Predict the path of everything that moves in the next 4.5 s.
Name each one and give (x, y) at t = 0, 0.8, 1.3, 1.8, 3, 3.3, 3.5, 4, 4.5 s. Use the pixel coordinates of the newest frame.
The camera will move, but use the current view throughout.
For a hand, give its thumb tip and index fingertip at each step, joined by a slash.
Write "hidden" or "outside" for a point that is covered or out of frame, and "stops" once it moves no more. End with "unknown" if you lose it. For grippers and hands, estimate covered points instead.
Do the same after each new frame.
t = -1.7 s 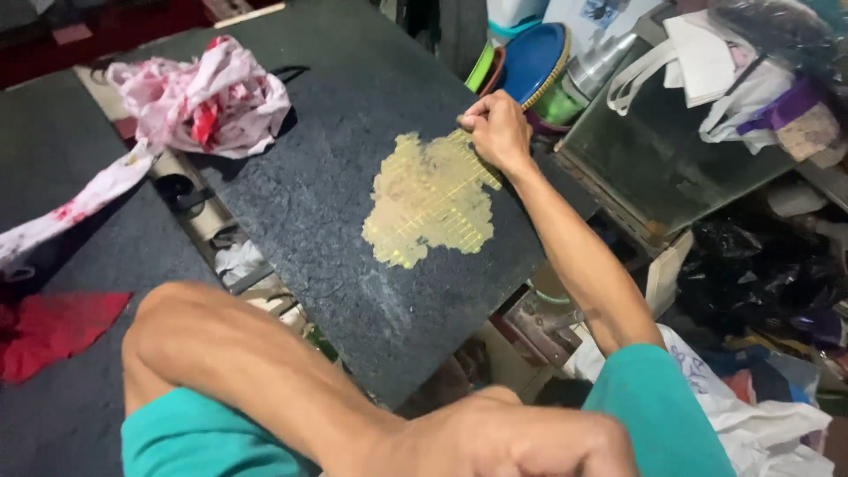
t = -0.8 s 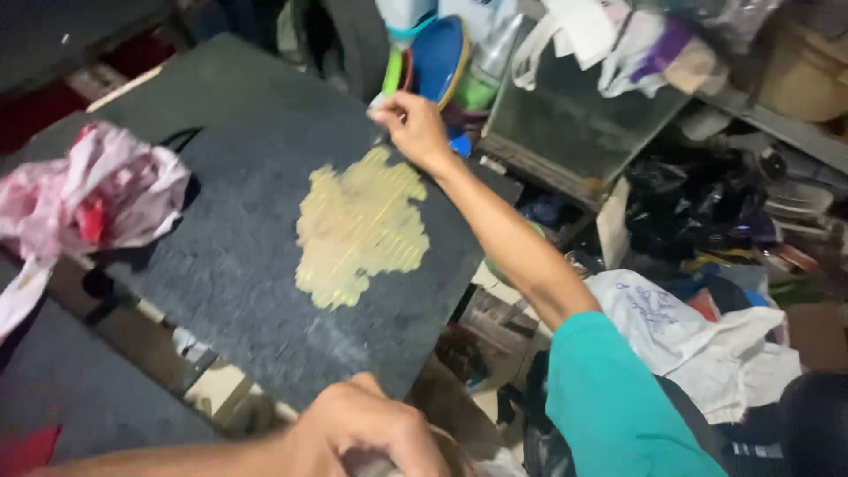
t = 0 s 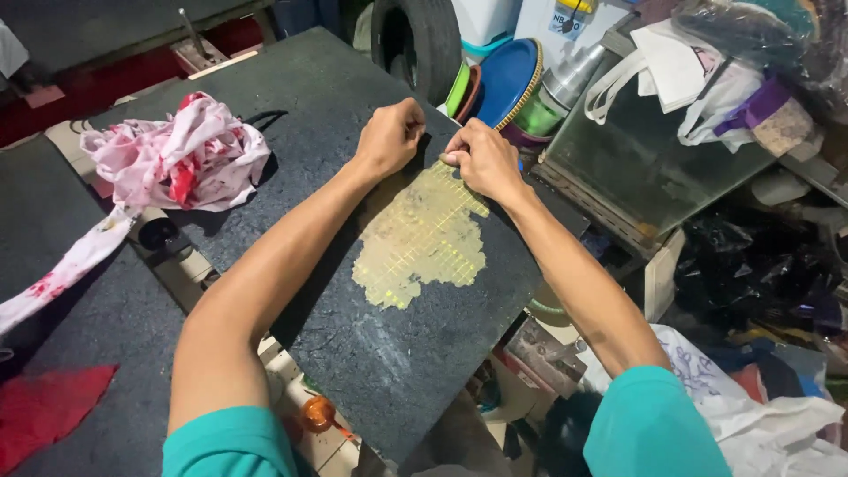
left hand: (418, 130)/(420, 123) (419, 130)/(422, 127) (423, 132)/(426, 128) (432, 138)/(433, 135) (441, 150)/(439, 151) stops

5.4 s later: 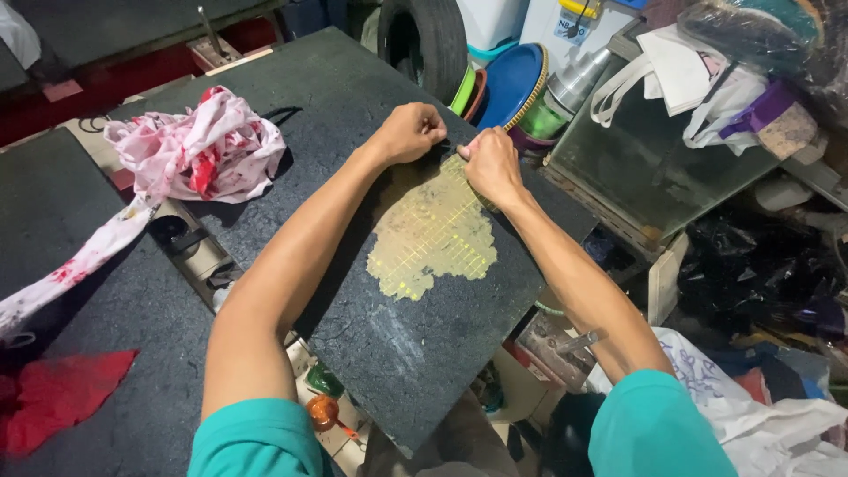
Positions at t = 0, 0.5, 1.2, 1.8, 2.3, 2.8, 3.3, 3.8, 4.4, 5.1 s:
left hand: (443, 133)/(441, 132) (441, 131)/(439, 131) (443, 134)/(441, 133) (443, 139)/(441, 136) (442, 137)/(441, 135) (442, 141)/(440, 138) (442, 141)/(441, 136) (440, 142)/(439, 137) (441, 145)/(439, 139) (470, 129)/(462, 120)
right hand: (460, 152)/(469, 156) (466, 152)/(474, 158) (465, 147)/(470, 146) (471, 149)/(476, 151) (473, 154)/(484, 148) (464, 142)/(468, 149) (467, 164)/(465, 153) (470, 151)/(471, 158) (475, 152)/(473, 146) (479, 126)/(472, 138)

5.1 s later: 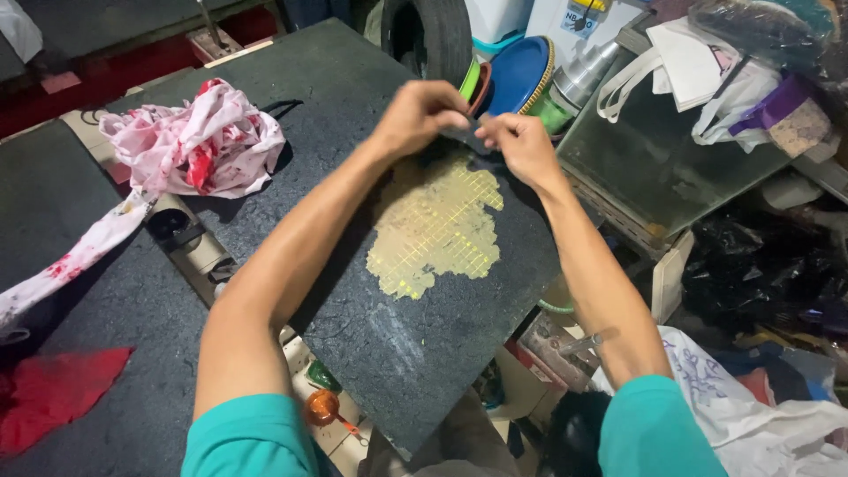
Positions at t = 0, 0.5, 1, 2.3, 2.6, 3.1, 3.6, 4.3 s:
left hand: (475, 125)/(467, 116) (431, 110)/(442, 106) (439, 113)/(444, 107) (436, 117)/(441, 110) (436, 117)/(441, 109) (425, 121)/(443, 112) stops
right hand: (484, 122)/(476, 135) (472, 157)/(474, 158) (475, 153)/(474, 157) (468, 163)/(470, 155) (472, 158)/(474, 160) (472, 162)/(467, 151) (475, 155)/(484, 167) (471, 154)/(477, 165)

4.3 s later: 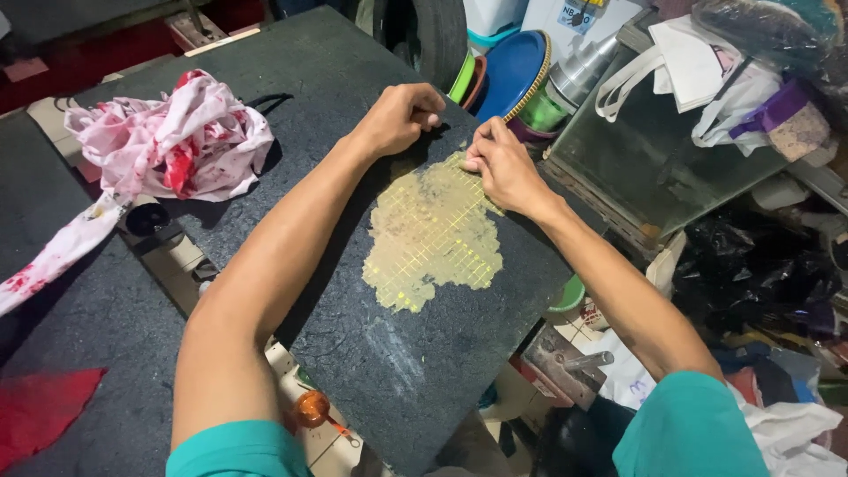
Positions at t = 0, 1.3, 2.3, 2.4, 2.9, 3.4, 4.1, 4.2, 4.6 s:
left hand: (423, 119)/(442, 108) (459, 119)/(455, 121) (457, 125)/(466, 115) (461, 124)/(469, 115) (458, 128)/(467, 117) (460, 130)/(470, 120) (489, 166)/(496, 152) stops
right hand: (470, 156)/(476, 168) (473, 163)/(462, 151) (469, 166)/(477, 160) (472, 162)/(480, 163) (478, 160)/(491, 167) (486, 153)/(496, 162) (498, 136)/(500, 164) (497, 131)/(499, 165) (510, 114)/(506, 133)

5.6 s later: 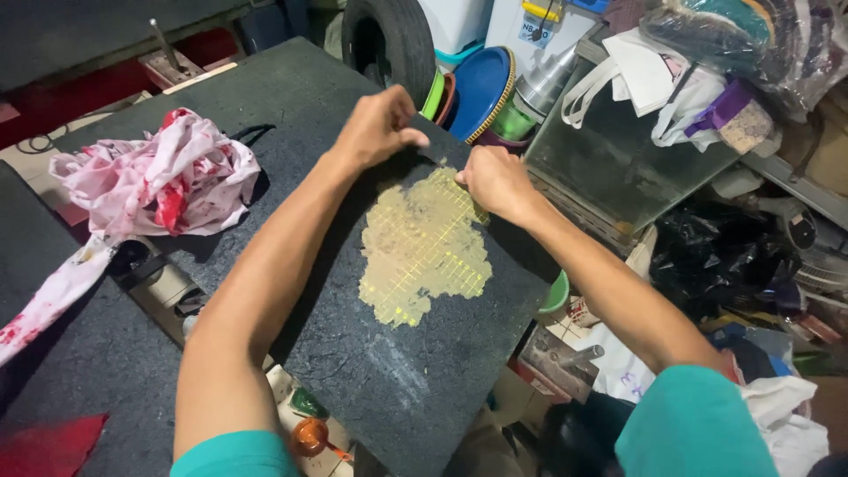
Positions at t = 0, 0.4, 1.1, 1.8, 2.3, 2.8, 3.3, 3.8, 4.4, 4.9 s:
left hand: (433, 147)/(408, 117) (423, 136)/(398, 114) (405, 129)/(388, 110) (415, 127)/(402, 114) (424, 134)/(414, 123) (412, 136)/(411, 124) (408, 137)/(407, 125) (408, 137)/(408, 123) (440, 168)/(436, 158) (424, 168)/(421, 156)
right hand: (456, 173)/(482, 189) (463, 167)/(485, 181) (466, 168)/(480, 197) (475, 164)/(497, 166) (453, 170)/(457, 162) (454, 168)/(465, 172) (460, 176)/(462, 174) (478, 156)/(484, 189) (472, 154)/(483, 145) (449, 143)/(446, 136)

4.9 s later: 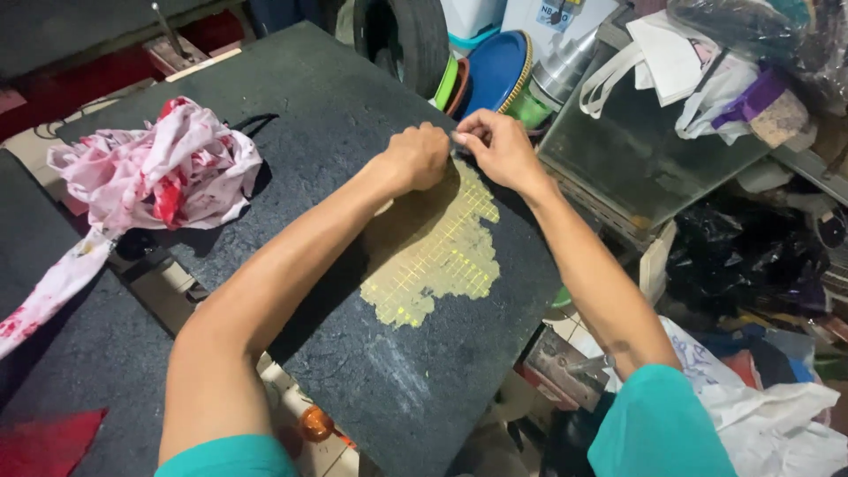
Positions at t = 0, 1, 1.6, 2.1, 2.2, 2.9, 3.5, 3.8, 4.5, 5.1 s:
left hand: (433, 162)/(430, 149) (431, 151)/(428, 147) (432, 152)/(430, 149) (453, 160)/(437, 151) (448, 155)/(438, 147) (435, 154)/(435, 142) (433, 150)/(431, 143) (437, 145)/(430, 143) (441, 153)/(433, 149) (430, 146)/(425, 143)
right hand: (459, 136)/(456, 129) (456, 147)/(458, 152) (444, 154)/(446, 152) (442, 145)/(444, 146) (443, 146)/(445, 148) (462, 148)/(457, 142) (457, 148)/(462, 157) (462, 149)/(459, 151) (470, 129)/(462, 121) (465, 136)/(463, 126)

